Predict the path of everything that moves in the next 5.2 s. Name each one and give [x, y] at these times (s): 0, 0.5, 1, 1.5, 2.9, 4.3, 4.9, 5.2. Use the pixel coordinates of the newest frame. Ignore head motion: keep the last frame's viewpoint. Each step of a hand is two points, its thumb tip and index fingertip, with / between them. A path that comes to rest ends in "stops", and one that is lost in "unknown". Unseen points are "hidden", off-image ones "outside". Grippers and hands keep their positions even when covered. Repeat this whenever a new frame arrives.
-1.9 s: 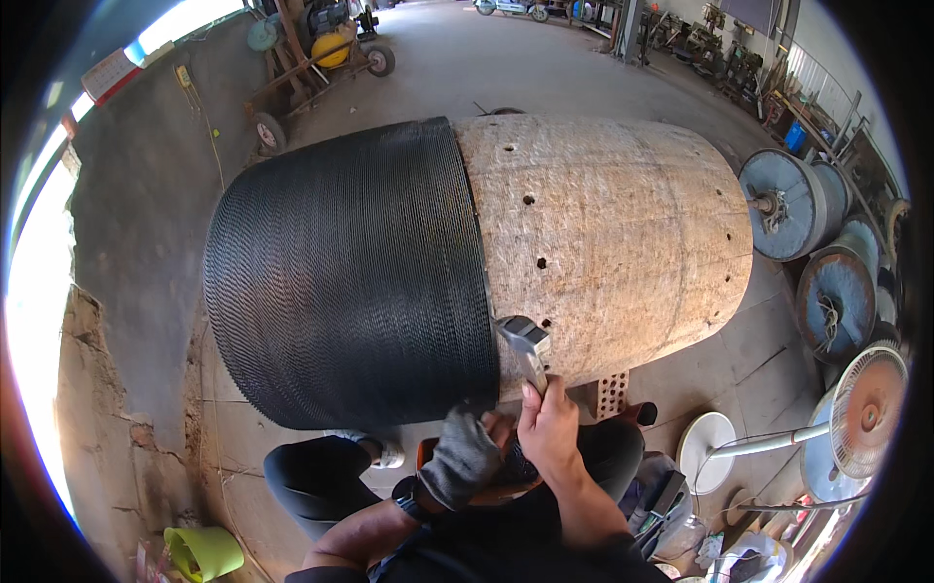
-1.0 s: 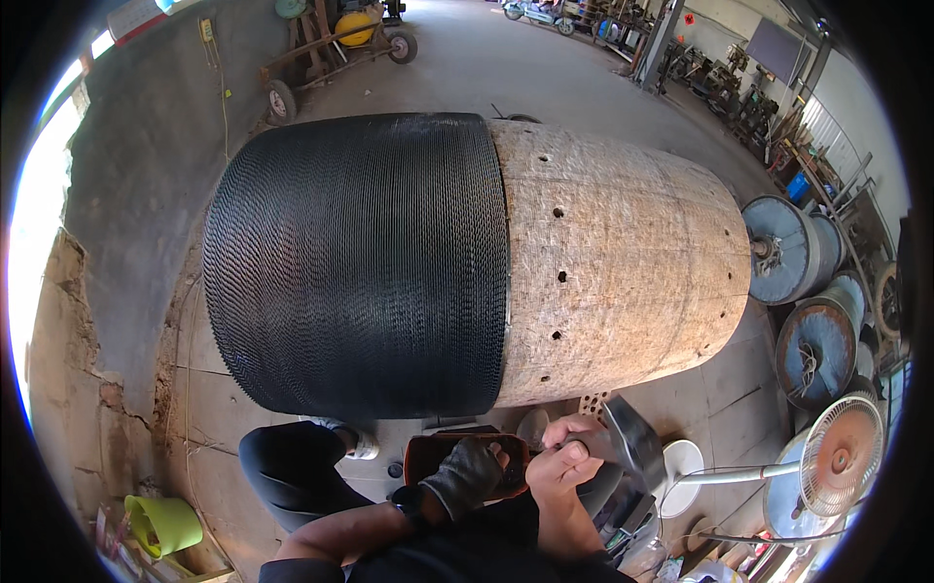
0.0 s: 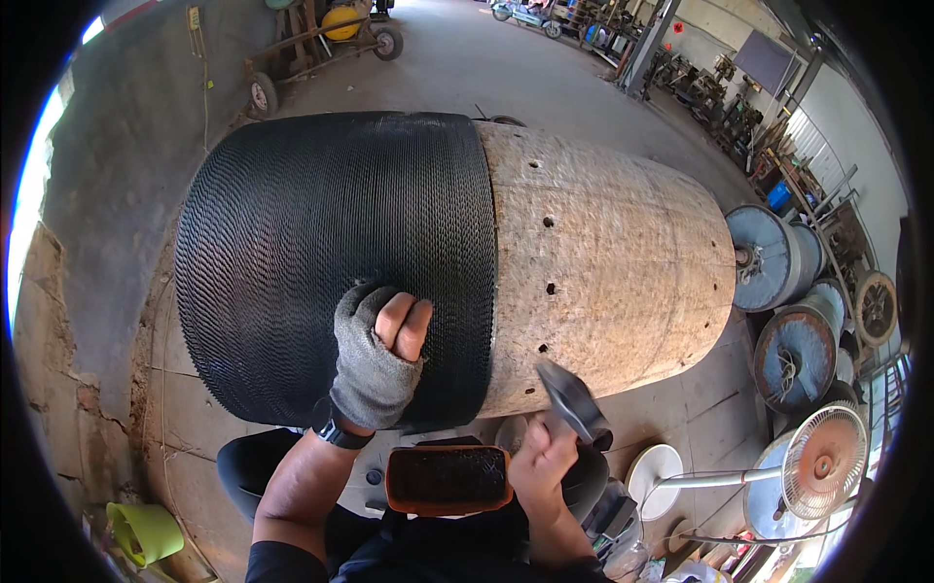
steel hammer: [568, 408] [539, 386] [525, 403] [518, 400] [540, 416] [556, 421] [554, 400] [518, 398]
large wooden drum half covered in black strips: [467, 267] [475, 276] [477, 284] [477, 284] [477, 284] [473, 282] [477, 285] [471, 297]
left hand: [409, 326]/[430, 306] [410, 307]/[425, 282] [481, 380]/[507, 350] [486, 378]/[500, 336] [497, 486]/[490, 481] [429, 328]/[452, 312] [433, 316]/[442, 294] [415, 296]/[426, 271]
right hand: [527, 420]/[538, 414] [525, 423]/[534, 415] [520, 442]/[526, 442] [516, 437]/[528, 428] [525, 445]/[528, 441] [527, 442]/[535, 438] [528, 437]/[540, 430] [514, 434]/[526, 431]

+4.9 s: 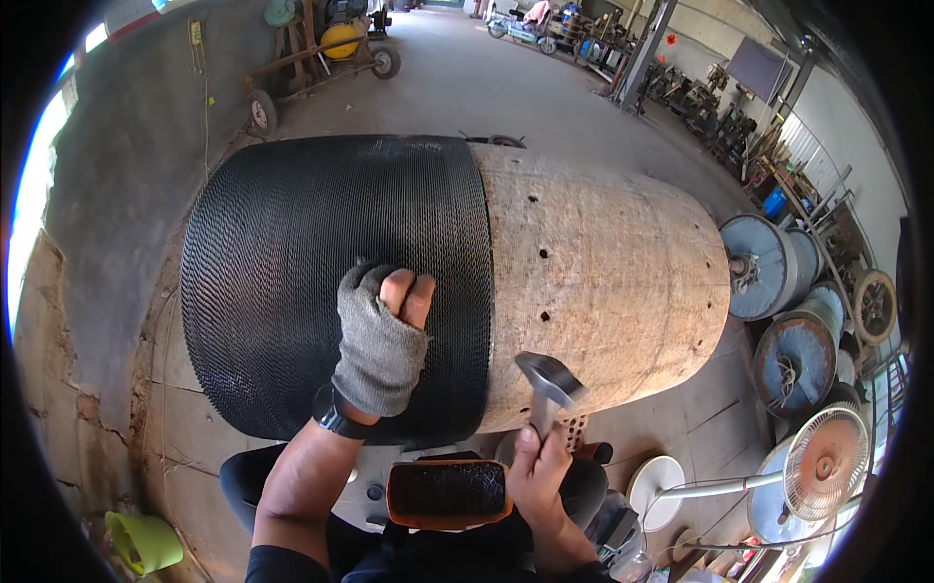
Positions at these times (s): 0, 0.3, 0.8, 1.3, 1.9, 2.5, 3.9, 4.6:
steel hammer: [546, 392] [509, 393] [510, 408] [510, 407] [511, 413] [509, 401] [532, 397] [560, 423]
left hand: [419, 302]/[428, 278] [402, 284]/[413, 258] [463, 391]/[491, 359] [481, 388]/[495, 337] [475, 467]/[479, 444] [497, 498]/[484, 484] [424, 350]/[439, 329] [424, 333]/[435, 318]
right hand: [520, 431]/[532, 423] [506, 430]/[518, 427] [507, 447]/[518, 438] [508, 444]/[521, 431] [508, 441]/[523, 433] [510, 432]/[518, 428] [517, 435]/[528, 434] [535, 450]/[534, 442]

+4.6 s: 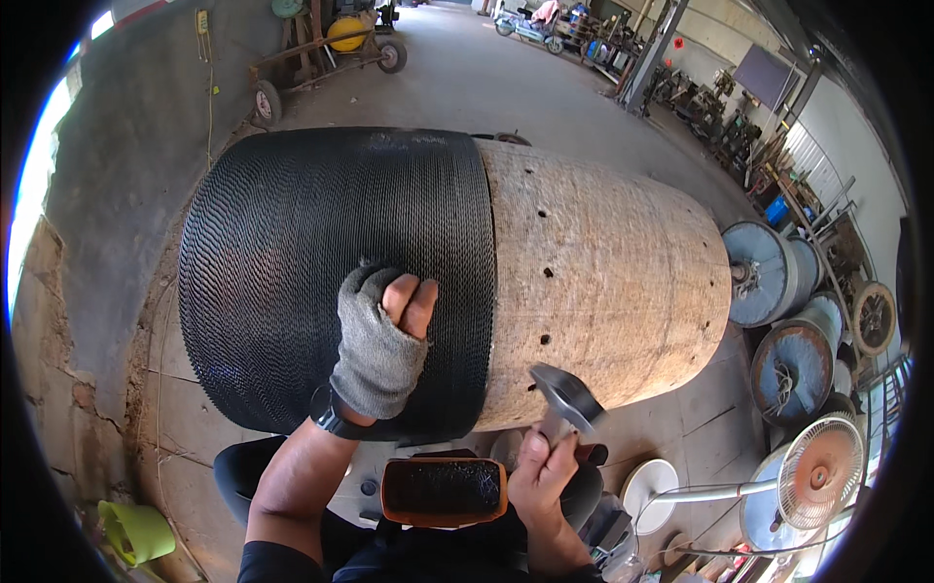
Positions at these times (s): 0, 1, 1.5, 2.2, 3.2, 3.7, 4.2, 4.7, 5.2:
steel hammer: [562, 408] [506, 414] [511, 415] [538, 433] [596, 490] [519, 415] [559, 451] [550, 423] [501, 425]
large wooden drum half covered in black strips: [467, 280] [468, 295] [468, 295] [468, 295] [468, 295] [465, 294] [465, 293] [467, 299] [464, 306]
left hand: [423, 303]/[435, 285] [463, 398]/[496, 368] [483, 397]/[487, 342] [469, 493]/[464, 489] [441, 394]/[456, 378] [432, 339]/[450, 323] [430, 325]/[450, 301] [426, 312]/[447, 290] [425, 298]/[438, 277]
right hand: [535, 436]/[534, 428] [503, 452]/[514, 448] [504, 456]/[520, 451] [516, 455]/[523, 450] [547, 482]/[544, 474] [507, 452]/[517, 452] [516, 454]/[525, 454] [528, 455]/[528, 448] [495, 460]/[509, 459]

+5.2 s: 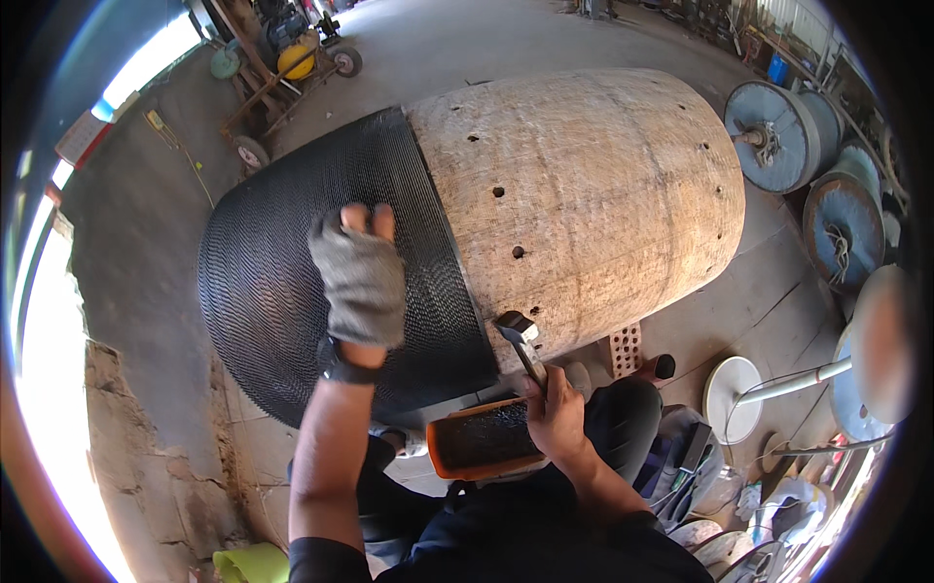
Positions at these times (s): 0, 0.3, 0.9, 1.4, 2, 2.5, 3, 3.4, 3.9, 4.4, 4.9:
steel hammer: [522, 343] [532, 348] [522, 349] [538, 350] [568, 360] [579, 368] [540, 335] [556, 354] [543, 338] [544, 365] [543, 374]
large wooden drum half covered in black strips: [467, 238] [473, 242] [473, 242] [473, 242] [473, 242] [473, 242] [473, 242] [471, 243] [469, 245] [481, 268] [487, 280]
left hand: [386, 232]/[387, 207] [473, 345]/[483, 307] [484, 334]/[473, 280] [508, 406]/[505, 372] [562, 447]/[554, 433] [553, 454]/[540, 435] [504, 415]/[506, 401] [433, 326]/[438, 303] [429, 312]/[430, 290] [409, 300]/[415, 272] [487, 365]/[496, 337]
right hand: [526, 382]/[541, 377] [535, 389]/[549, 383] [531, 386]/[543, 370] [536, 383]/[550, 369] [545, 388]/[551, 373] [558, 399]/[559, 399] [542, 375]/[550, 373] [546, 392]/[557, 376] [541, 378]/[551, 376] [546, 400]/[557, 388] [547, 409]/[559, 397]

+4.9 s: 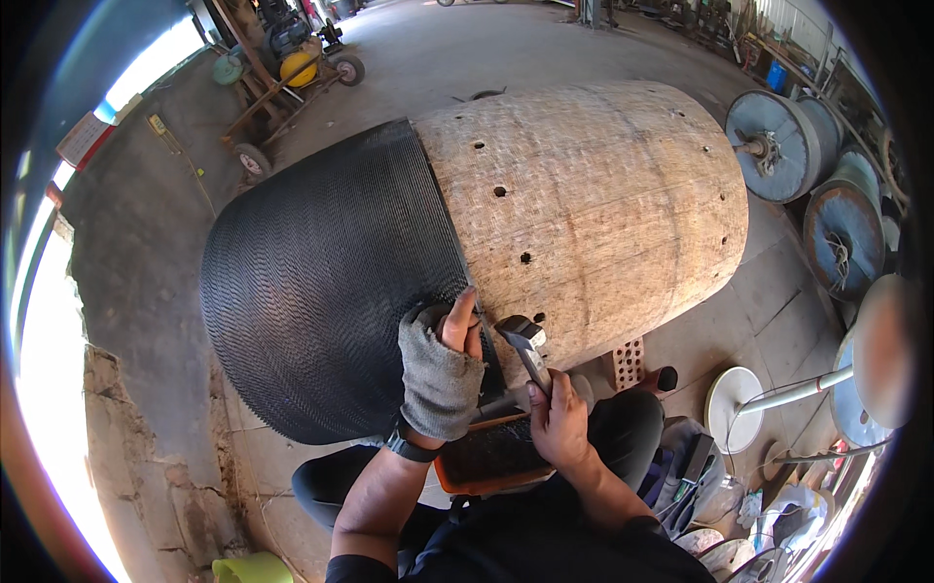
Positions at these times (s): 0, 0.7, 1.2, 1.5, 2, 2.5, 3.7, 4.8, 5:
steel hammer: [527, 348] [532, 327] [532, 326] [586, 346] [569, 341] [571, 334] [539, 369] [530, 346] [555, 360]
left hand: [463, 330]/[469, 292] [488, 349]/[444, 291] [559, 454]/[549, 445] [560, 445]/[553, 441] [555, 435]/[551, 437] [439, 376]/[437, 350] [402, 317]/[408, 288] [496, 342]/[473, 297] [521, 422]/[519, 390]
right hand: [532, 388]/[545, 374] [539, 379]/[551, 362] [538, 369]/[549, 366] [544, 384]/[556, 380] [554, 385]/[553, 390] [545, 375]/[555, 375] [543, 406]/[552, 395] [542, 398]/[553, 389] [557, 402]/[566, 384]

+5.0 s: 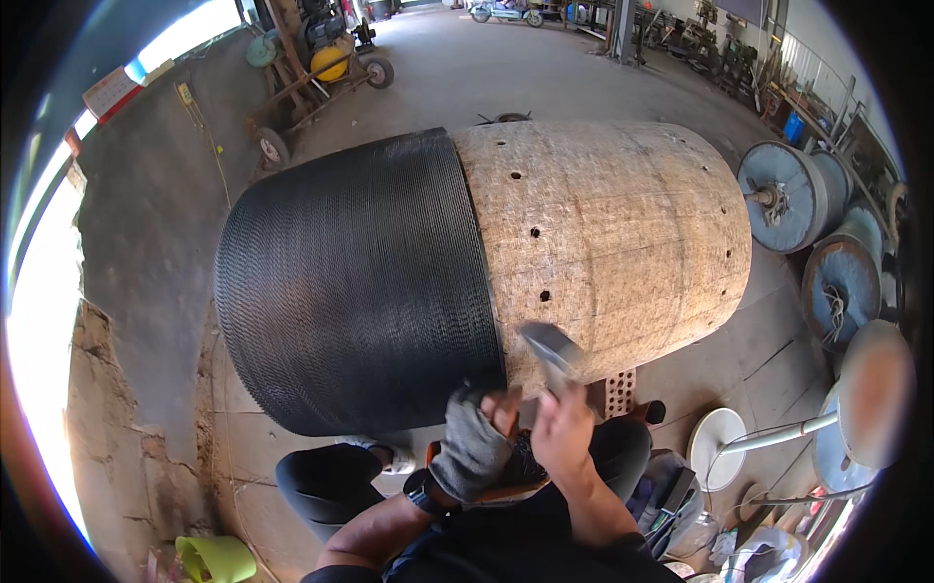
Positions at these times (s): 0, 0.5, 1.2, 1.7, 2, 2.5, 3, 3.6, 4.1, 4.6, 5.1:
steel hammer: [553, 356] [583, 383] [636, 422] [551, 351] [551, 349] [583, 404] [542, 381] [539, 367] [540, 368] [615, 413] [541, 366]
large wooden drum half covered in black strips: [483, 268] [483, 268] [483, 268] [477, 270] [479, 269] [485, 280] [487, 289] stops
left hand: [512, 418]/[514, 380] [537, 456]/[530, 454] [485, 406]/[494, 388] [428, 326]/[436, 301] [425, 320]/[435, 296] [416, 304]/[422, 278] [487, 369]/[498, 340] [504, 358]/[495, 316] [533, 460]/[535, 437] [547, 478]/[538, 465] [548, 493]/[536, 470]
right hand: [551, 398]/[561, 382] [554, 412]/[556, 404] [580, 421]/[578, 406] [544, 392]/[553, 389] [540, 392]/[551, 392] [547, 407]/[555, 389] [538, 420]/[551, 410] [540, 410]/[554, 401] [544, 405]/[551, 398] [571, 432]/[571, 428] [539, 405]/[551, 402]

